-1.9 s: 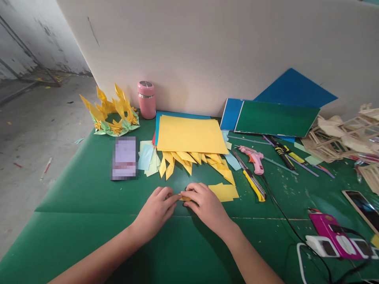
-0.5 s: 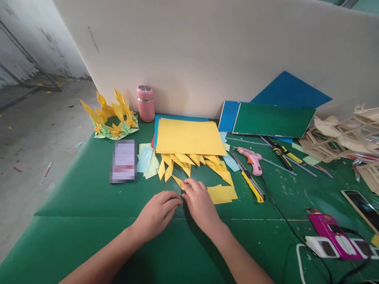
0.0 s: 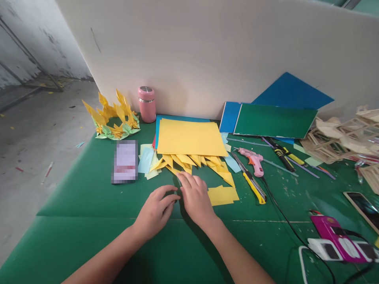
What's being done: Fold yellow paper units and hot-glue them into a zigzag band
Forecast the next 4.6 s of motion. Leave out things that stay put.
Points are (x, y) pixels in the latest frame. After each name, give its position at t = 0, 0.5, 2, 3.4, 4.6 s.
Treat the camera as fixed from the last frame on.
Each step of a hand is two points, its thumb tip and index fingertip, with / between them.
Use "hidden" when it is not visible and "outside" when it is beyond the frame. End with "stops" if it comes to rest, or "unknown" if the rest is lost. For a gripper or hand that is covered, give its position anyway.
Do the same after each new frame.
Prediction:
small yellow paper piece: hidden hidden (210, 198) (176, 194) (176, 195)
left hand: (171, 200)/(179, 199) (164, 182)/(165, 171) (180, 205)/(189, 200) (168, 192)/(174, 189) (174, 194)/(172, 194)
right hand: (183, 186)/(175, 174) (188, 191)/(179, 182) (224, 197)/(216, 185) (185, 200)/(178, 197) (176, 196)/(177, 195)

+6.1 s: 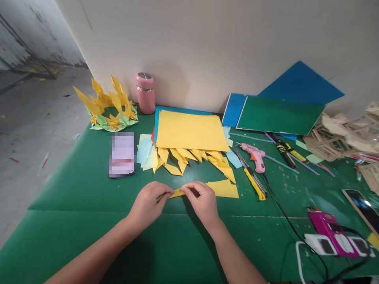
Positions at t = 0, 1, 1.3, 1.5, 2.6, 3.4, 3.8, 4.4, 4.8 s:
small yellow paper piece: (174, 194) (176, 191) (176, 190) (177, 190) (174, 192) (164, 196) (174, 197) stops
left hand: (167, 191)/(173, 194) (163, 194)/(173, 195) (167, 196)/(176, 196) (165, 196)/(174, 198) (157, 205)/(176, 199) (158, 197)/(163, 192) (168, 194)/(171, 189) (164, 195)/(169, 199) (163, 195)/(168, 198)
right hand: (184, 186)/(182, 193) (181, 183)/(183, 190) (183, 182)/(182, 184) (178, 200)/(174, 197) (185, 200)/(176, 192) (169, 194)/(164, 195) (179, 193)/(173, 199) (169, 203)/(169, 205) (169, 203)/(167, 207)

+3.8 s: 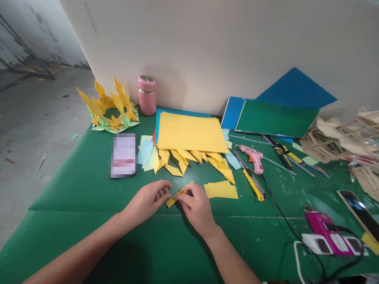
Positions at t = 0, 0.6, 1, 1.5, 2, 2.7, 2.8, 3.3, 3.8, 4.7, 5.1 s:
small yellow paper piece: (175, 198) (179, 196) (177, 196) (178, 194) (179, 193) (180, 195) (180, 194) (179, 195) (176, 201) (179, 207) (179, 207)
left hand: (169, 194)/(172, 190) (165, 196)/(170, 199) (164, 196)/(170, 198) (164, 198)/(170, 196) (162, 200)/(170, 196) (161, 201)/(171, 195) (160, 200)/(171, 195) (160, 211)/(167, 207) (161, 209)/(173, 206) (160, 209)/(176, 203) (158, 211)/(175, 204)
right hand: (180, 194)/(174, 199) (170, 204)/(170, 206) (171, 204)/(169, 207) (173, 201)/(173, 207) (173, 201)/(174, 207) (175, 207)/(168, 207) (175, 207)/(169, 206) (180, 204)/(170, 204) (181, 197)/(175, 197) (177, 193)/(171, 196) (176, 193)/(170, 195)

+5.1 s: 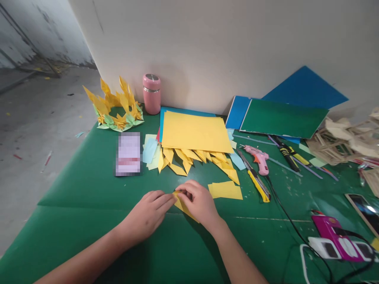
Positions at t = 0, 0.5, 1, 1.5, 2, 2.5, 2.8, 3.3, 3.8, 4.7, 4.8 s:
right hand: (180, 192)/(174, 194) (180, 193)/(175, 197) (181, 194)/(175, 197) (195, 188)/(184, 187) (182, 190)/(181, 195) (178, 192)/(179, 197) (182, 191)/(179, 199) (182, 194)/(179, 199) (180, 194)/(178, 198) (180, 196)/(179, 201) (180, 197)/(179, 202)

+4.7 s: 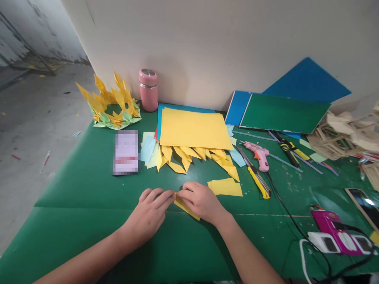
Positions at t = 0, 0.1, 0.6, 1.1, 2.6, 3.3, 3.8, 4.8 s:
small yellow paper piece: (185, 206) (185, 206) (186, 206) (188, 205) (184, 189) (185, 189) stops
left hand: (161, 205)/(177, 199) (161, 205)/(176, 199) (163, 206)/(177, 199) (162, 206)/(177, 198) (172, 199)/(174, 201) (171, 197)/(173, 199) (170, 196)/(173, 197) (173, 208)/(183, 201)
right hand: (179, 195)/(178, 199) (179, 195)/(179, 200) (181, 196)/(179, 199) (199, 196)/(189, 199) (180, 197)/(179, 204) (182, 195)/(181, 202) (181, 195)/(179, 199) (195, 200)/(177, 200)

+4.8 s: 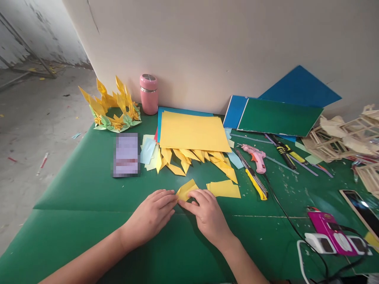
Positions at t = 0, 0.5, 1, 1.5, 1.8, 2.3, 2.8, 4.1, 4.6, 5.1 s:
small yellow paper piece: (187, 191) (178, 194) (179, 198) (179, 199) (179, 199) (179, 199) (180, 200) (177, 200) stops
left hand: (173, 210)/(182, 204) (182, 224)/(189, 217) (178, 217)/(187, 216) (176, 218)/(190, 214) (176, 218)/(191, 215) (176, 219)/(191, 215) (176, 219)/(188, 215) (166, 194)/(171, 193) (171, 183)/(168, 188) (172, 189)/(174, 189)
right hand: (195, 202)/(177, 203) (198, 194)/(183, 191) (180, 184)/(175, 181) (179, 185)/(177, 182) (180, 182)/(177, 188) (180, 183)/(175, 189) (179, 183)/(174, 189) (184, 192)/(171, 186) stops

